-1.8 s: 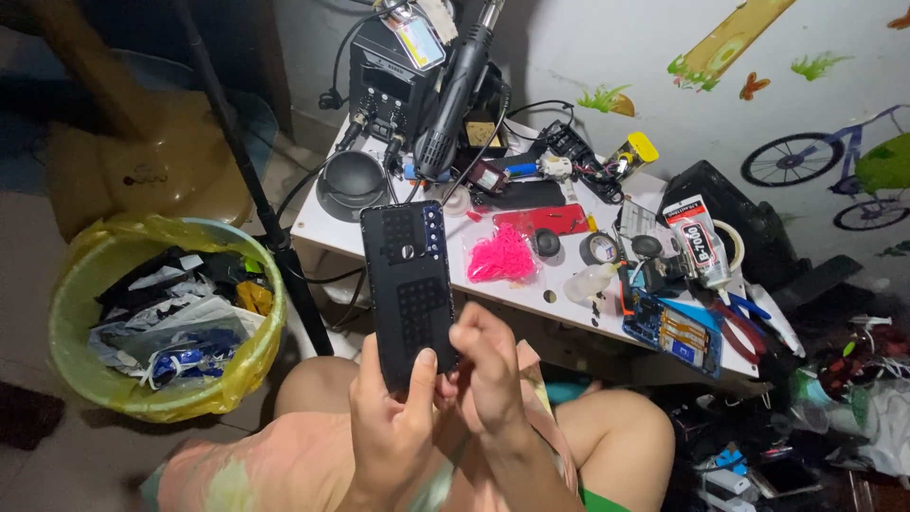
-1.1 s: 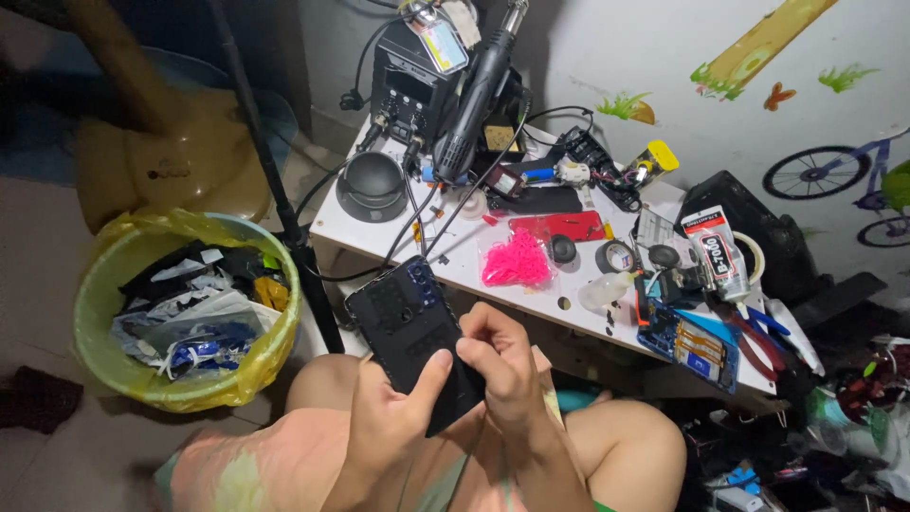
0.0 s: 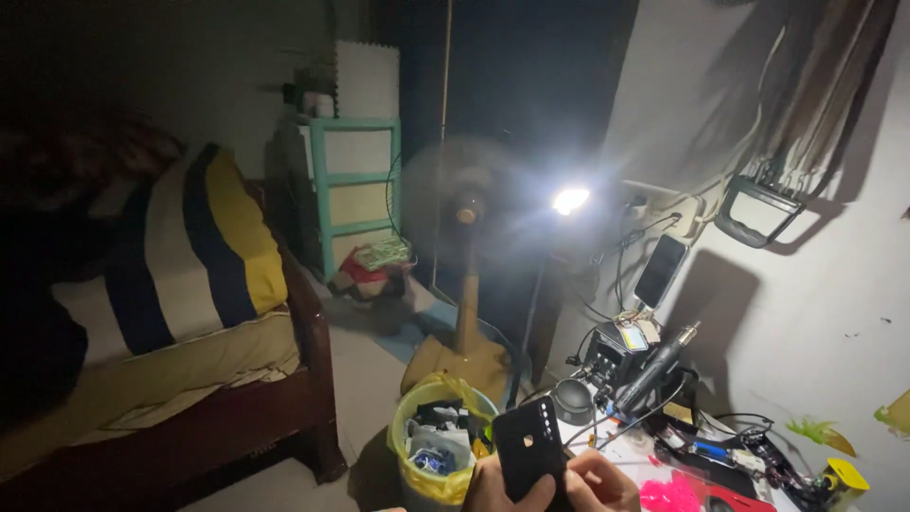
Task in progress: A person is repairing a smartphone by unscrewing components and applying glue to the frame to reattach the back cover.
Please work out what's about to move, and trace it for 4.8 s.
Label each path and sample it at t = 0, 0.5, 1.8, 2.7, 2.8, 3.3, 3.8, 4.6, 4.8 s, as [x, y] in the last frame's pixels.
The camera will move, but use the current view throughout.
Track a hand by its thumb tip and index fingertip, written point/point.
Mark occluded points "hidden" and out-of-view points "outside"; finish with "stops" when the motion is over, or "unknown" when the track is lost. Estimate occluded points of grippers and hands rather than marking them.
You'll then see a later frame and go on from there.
black smartphone without back cover: [533, 455] outside outside outside outside [490, 492] [464, 483] [460, 494] [460, 492]
left hand: [537, 486]/[545, 463] outside outside outside outside [507, 495]/[508, 492] [480, 480]/[477, 469] [473, 493]/[465, 486] [475, 489]/[472, 479]
right hand: [570, 481]/[568, 479] outside outside outside outside [521, 502]/[527, 510] [494, 485]/[498, 497] [486, 497]/[492, 505] [490, 503]/[492, 503]

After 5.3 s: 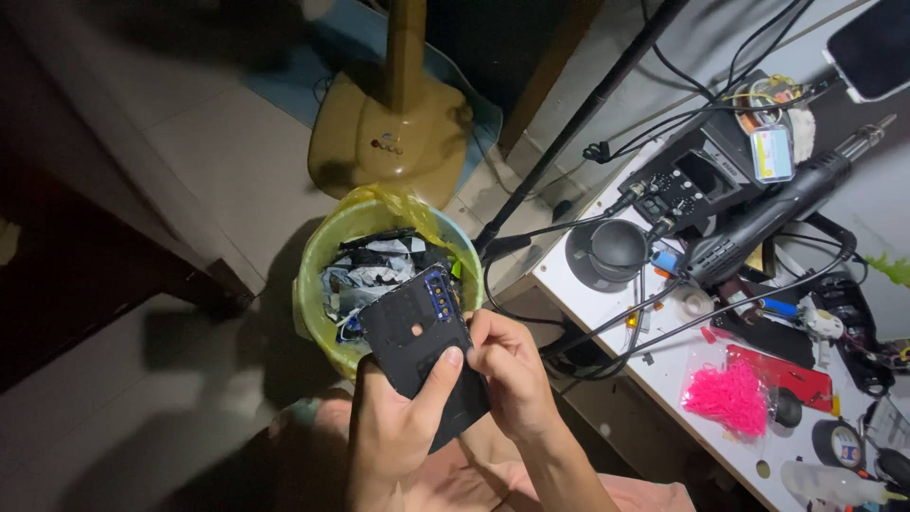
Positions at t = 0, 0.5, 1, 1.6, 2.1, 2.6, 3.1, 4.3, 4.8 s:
black smartphone without back cover: [425, 356] [431, 363] [429, 366] [436, 364] [440, 364] [426, 355] [398, 320] [389, 307] [358, 306]
left hand: [452, 362]/[447, 342] [454, 371]/[450, 342] [453, 373]/[453, 348] [460, 370]/[461, 355] [461, 373]/[464, 358] [452, 360]/[447, 343] [422, 323]/[416, 306] [409, 309]/[400, 299] [384, 304]/[377, 292]
right hand: [476, 358]/[476, 363] [482, 353]/[477, 366] [481, 370]/[475, 368] [482, 359]/[485, 369] [486, 361]/[486, 368] [478, 365]/[472, 356] [437, 304]/[433, 321] [418, 280]/[431, 310] [426, 313]/[415, 311]

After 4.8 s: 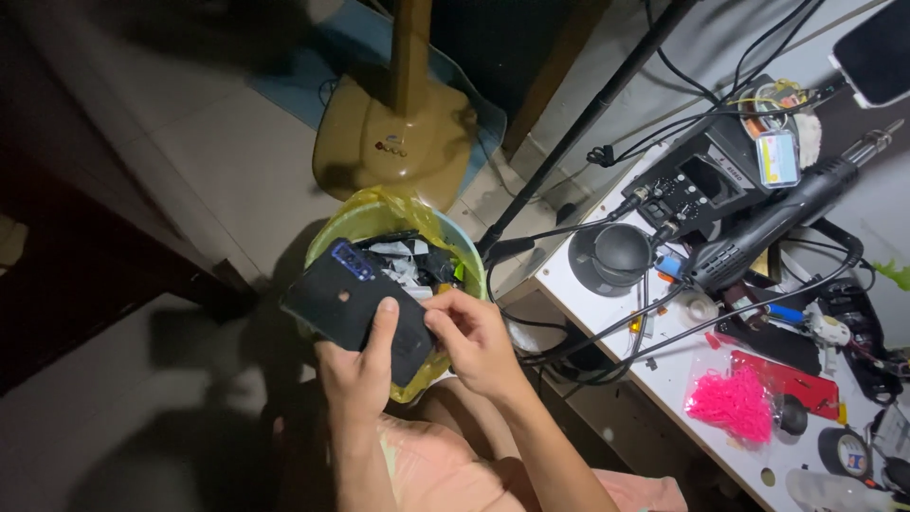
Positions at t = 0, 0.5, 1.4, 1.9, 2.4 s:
black smartphone without back cover: [361, 311] [355, 308] [341, 304] [381, 311] [353, 296]
left hand: [388, 309]/[381, 297] [380, 306]/[361, 291] [369, 296]/[348, 285] [404, 310]/[395, 293] [369, 299]/[361, 289]
right hand: [429, 319]/[418, 317] [425, 306]/[423, 323] [420, 298]/[416, 303] [431, 297]/[441, 318] [482, 315]/[473, 341]

